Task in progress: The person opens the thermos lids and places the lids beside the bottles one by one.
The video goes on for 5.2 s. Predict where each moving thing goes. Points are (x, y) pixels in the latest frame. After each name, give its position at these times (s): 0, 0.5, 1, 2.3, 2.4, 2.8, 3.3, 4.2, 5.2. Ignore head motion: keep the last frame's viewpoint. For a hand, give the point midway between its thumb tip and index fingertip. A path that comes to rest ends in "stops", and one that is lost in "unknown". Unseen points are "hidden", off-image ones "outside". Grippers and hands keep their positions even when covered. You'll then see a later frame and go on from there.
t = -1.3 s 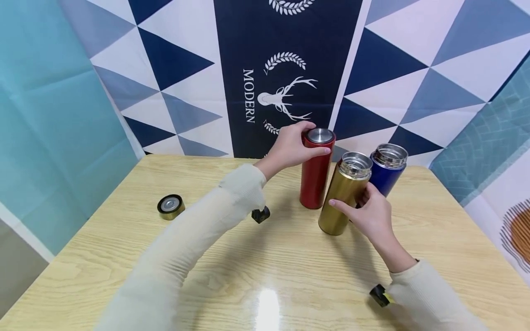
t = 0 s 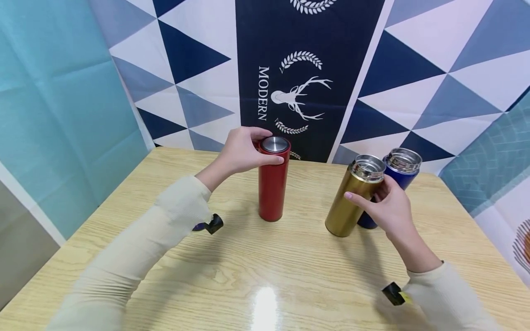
right hand: (368, 182) (374, 161) (337, 151) (272, 186) stops

